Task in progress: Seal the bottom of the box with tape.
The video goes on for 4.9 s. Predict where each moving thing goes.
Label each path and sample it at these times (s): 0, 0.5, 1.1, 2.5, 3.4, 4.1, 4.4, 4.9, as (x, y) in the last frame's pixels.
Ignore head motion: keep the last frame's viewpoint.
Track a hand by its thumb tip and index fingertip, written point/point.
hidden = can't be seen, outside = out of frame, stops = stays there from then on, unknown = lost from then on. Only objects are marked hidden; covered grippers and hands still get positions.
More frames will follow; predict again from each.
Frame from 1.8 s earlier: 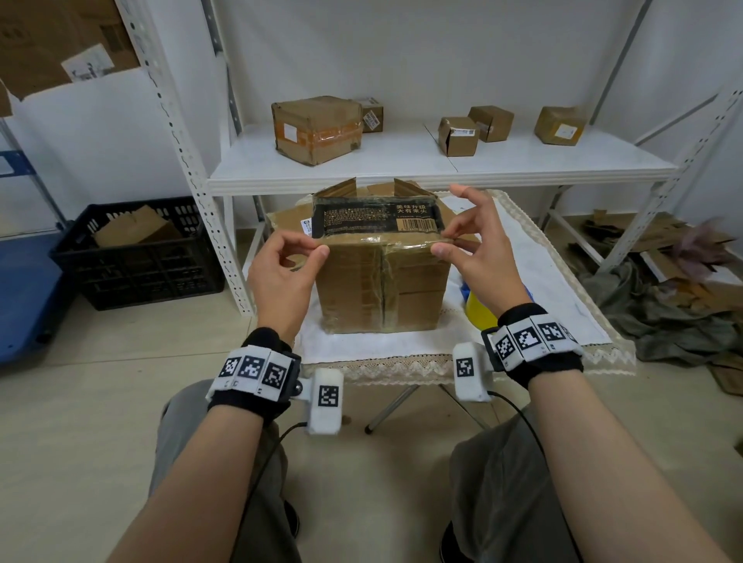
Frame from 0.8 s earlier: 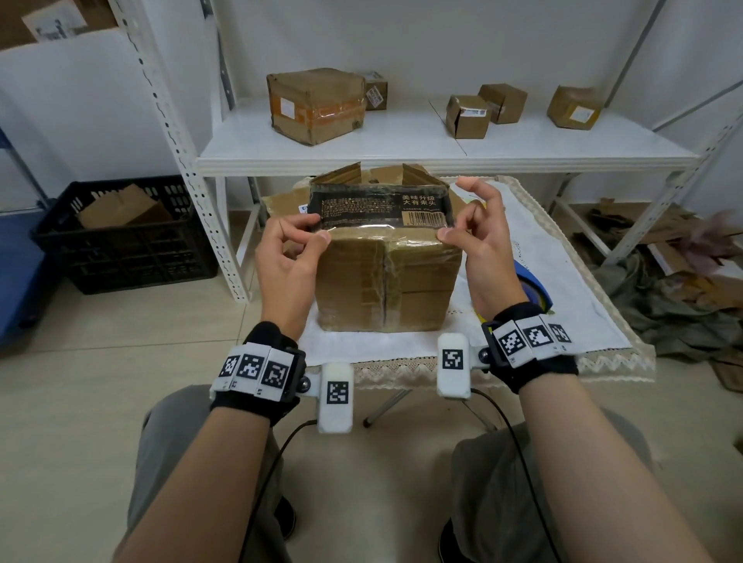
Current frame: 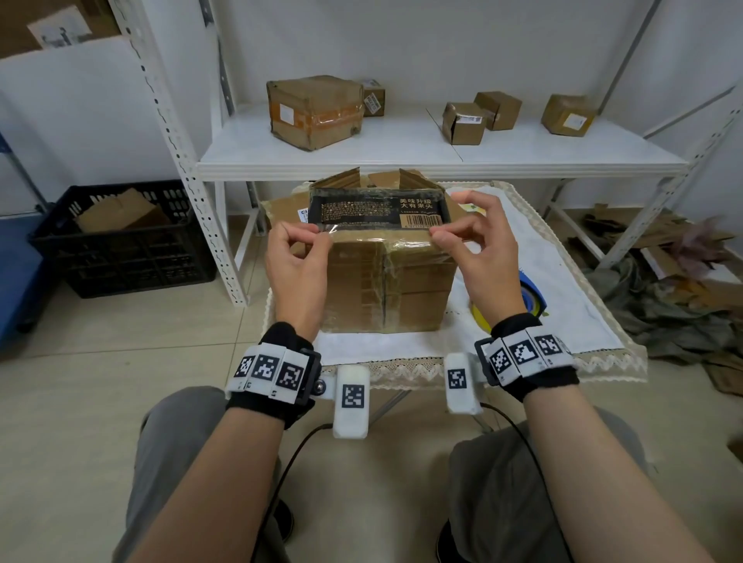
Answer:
black-printed cardboard box: (382, 253) (378, 252) (373, 254) (402, 241) (384, 256) (386, 255) stops
left hand: (326, 237)/(314, 243) (327, 236)/(316, 244) (334, 240)/(323, 247) (324, 249)/(316, 237) (324, 240)/(319, 247) (352, 248)/(330, 253) (333, 242)/(326, 251) (337, 247)/(328, 248)
right hand: (434, 232)/(455, 199) (408, 242)/(409, 195) (384, 246)/(392, 197) (332, 251)/(315, 205) (417, 246)/(421, 219) (422, 237)/(430, 215) (455, 248)/(455, 217) (453, 244)/(477, 219)

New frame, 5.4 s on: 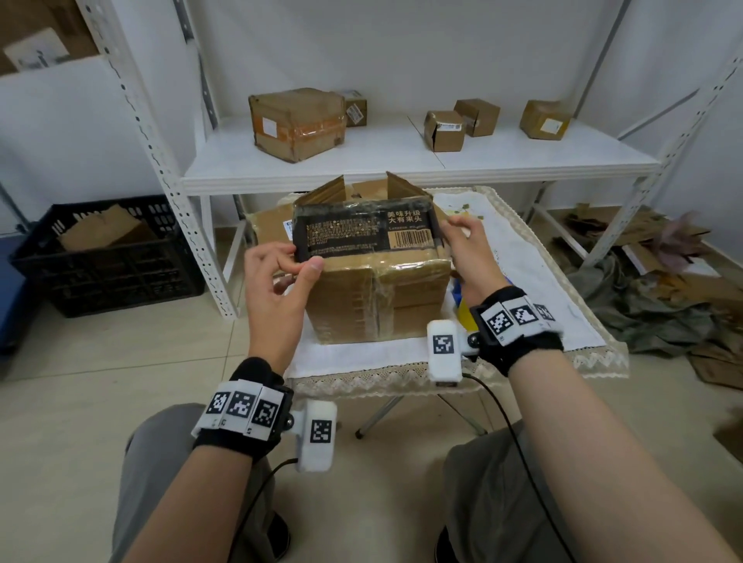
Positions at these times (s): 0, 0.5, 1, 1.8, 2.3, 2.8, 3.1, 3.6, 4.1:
black-printed cardboard box: (371, 265) (370, 265) (374, 239) (373, 268) (424, 203) (496, 162) (506, 184) (510, 189) (497, 192)
brown cardboard box with white shipping label: (272, 225) (272, 225) (272, 225) (272, 225) (272, 225) (353, 208) (345, 222) (342, 226) (337, 225)
left hand: (314, 261)/(299, 279) (307, 256)/(292, 279) (283, 228)/(312, 240) (310, 260)/(333, 269) (323, 157)/(355, 191) (431, 195)/(427, 200) (452, 238)/(457, 220) (435, 255)/(463, 231) (454, 257)/(457, 243)
right hand: (438, 222)/(443, 220) (437, 234)/(415, 256) (464, 224)/(442, 222) (447, 233)/(416, 260) (491, 186)/(457, 217) (544, 170)/(518, 203) (524, 179)/(520, 219) (524, 188)/(536, 226) (516, 186)/(541, 225)

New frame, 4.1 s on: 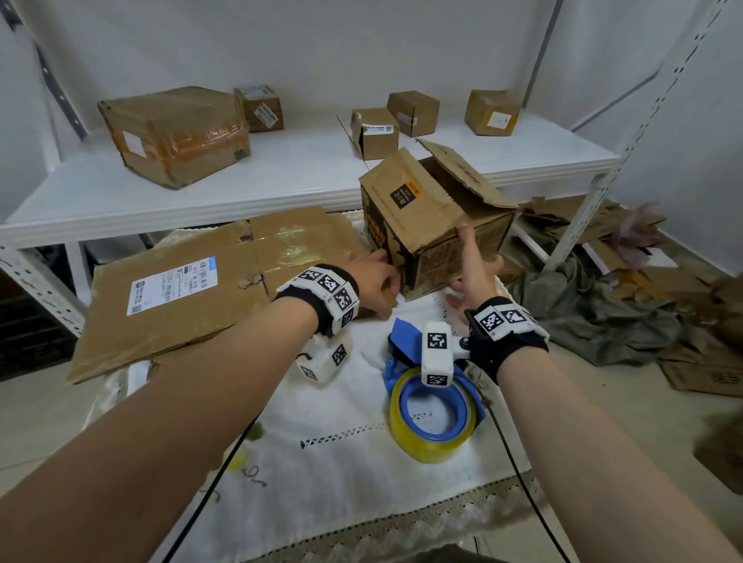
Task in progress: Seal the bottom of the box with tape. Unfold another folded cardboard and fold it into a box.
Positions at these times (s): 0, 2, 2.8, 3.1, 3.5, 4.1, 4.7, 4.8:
brown cardboard box with white shipping label: (221, 284) (216, 282) (201, 299) (220, 348) (210, 369) (221, 383) (168, 379) (153, 391)
plain flattened cardboard: (369, 304) (292, 316) (292, 316) hidden hidden hidden hidden hidden
left hand: (387, 313)/(392, 291) (189, 353)/(198, 308) (139, 300)/(115, 270) (126, 308)/(112, 292) (78, 314)/(93, 326) (105, 372)/(115, 332) (72, 295)/(71, 264) (77, 278)/(80, 252)
right hand: (456, 219)/(495, 257) (281, 287)/(291, 289) (291, 268)/(292, 264) (325, 273)/(336, 268) (320, 292)/(343, 276) (333, 312)/(345, 280) (148, 196)/(275, 177) (31, 239)/(211, 162)

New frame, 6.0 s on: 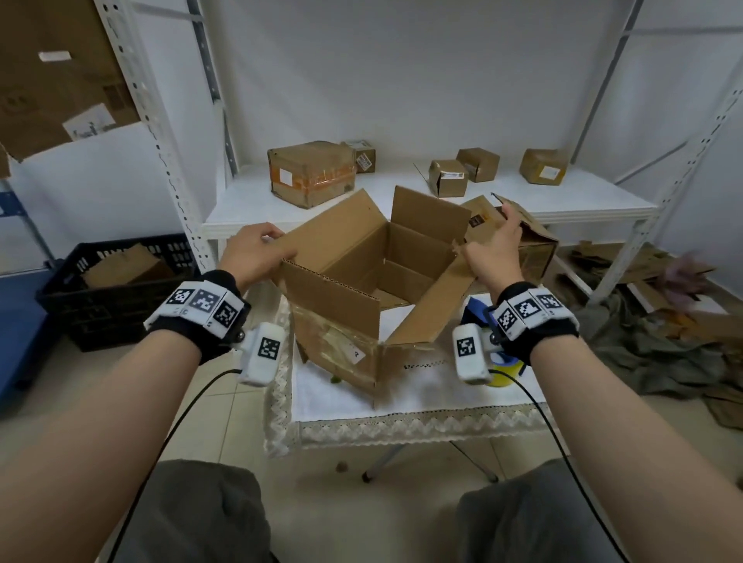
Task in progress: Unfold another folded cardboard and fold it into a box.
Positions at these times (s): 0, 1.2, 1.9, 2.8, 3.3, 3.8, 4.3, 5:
brown cardboard box with white shipping label: (377, 293) (367, 297) (357, 304) (364, 312) (371, 310) (354, 245) (361, 251) (374, 315)
left hand: (298, 251)/(293, 248) (324, 277)/(312, 256) (315, 287)/(319, 261) (377, 290)/(354, 281) (405, 328)/(383, 263) (317, 224)/(315, 223) (293, 256)/(322, 259) (311, 269)/(324, 276)
right hand: (464, 249)/(502, 209) (432, 251)/(424, 252) (404, 227)/(406, 206) (392, 249)/(391, 236) (401, 254)/(396, 231) (434, 278)/(410, 295) (419, 277)/(412, 260) (437, 305)/(424, 288)

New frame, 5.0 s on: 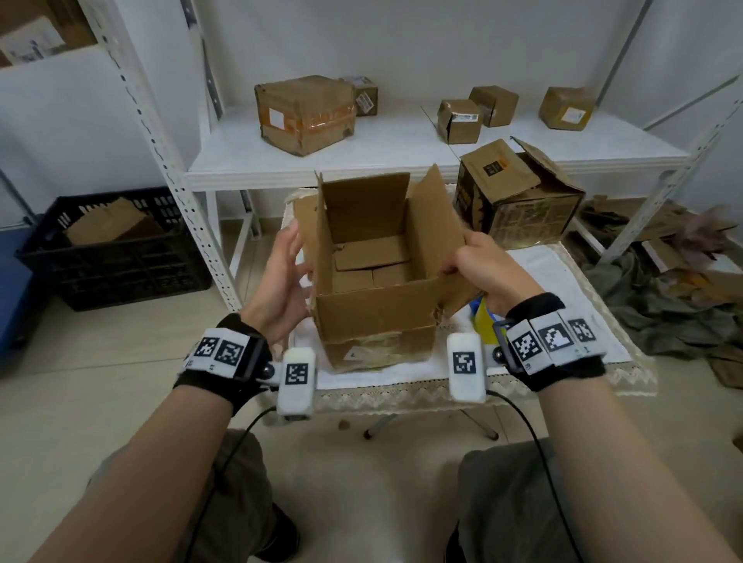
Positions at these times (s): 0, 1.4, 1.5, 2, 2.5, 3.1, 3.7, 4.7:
left hand: (305, 223)/(321, 232) (354, 295)/(337, 296) (354, 304)/(346, 284) (380, 326)/(352, 304) (328, 287)/(341, 235) (369, 264)/(358, 209) (378, 314)/(364, 244) (359, 298)/(350, 237)
right hand: (449, 265)/(435, 246) (453, 282)/(461, 227) (454, 281)/(461, 227) (435, 267)/(418, 217) (388, 333)/(370, 305) (383, 338)/(376, 297) (449, 265)/(459, 211) (370, 276)/(381, 225)

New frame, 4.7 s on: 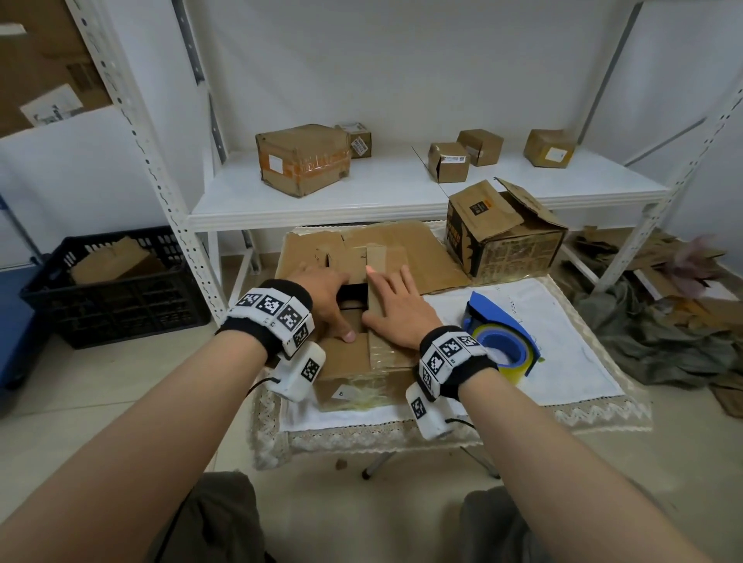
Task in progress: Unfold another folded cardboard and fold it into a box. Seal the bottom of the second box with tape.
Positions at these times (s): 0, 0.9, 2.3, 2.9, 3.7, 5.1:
blue tape dispenser with yellow tape roll: (502, 341) (502, 341) (502, 341) (502, 341) (468, 289) (372, 278)
left hand: (351, 336)/(343, 276) (377, 315)/(359, 281) (366, 318)/(336, 261) (382, 318)/(359, 261) (388, 321)/(372, 271) (343, 254)/(344, 259)
right hand: (362, 314)/(372, 265) (382, 296)/(384, 255) (369, 312)/(372, 264) (455, 297)/(455, 251) (480, 293)/(486, 259) (414, 289)/(409, 229)

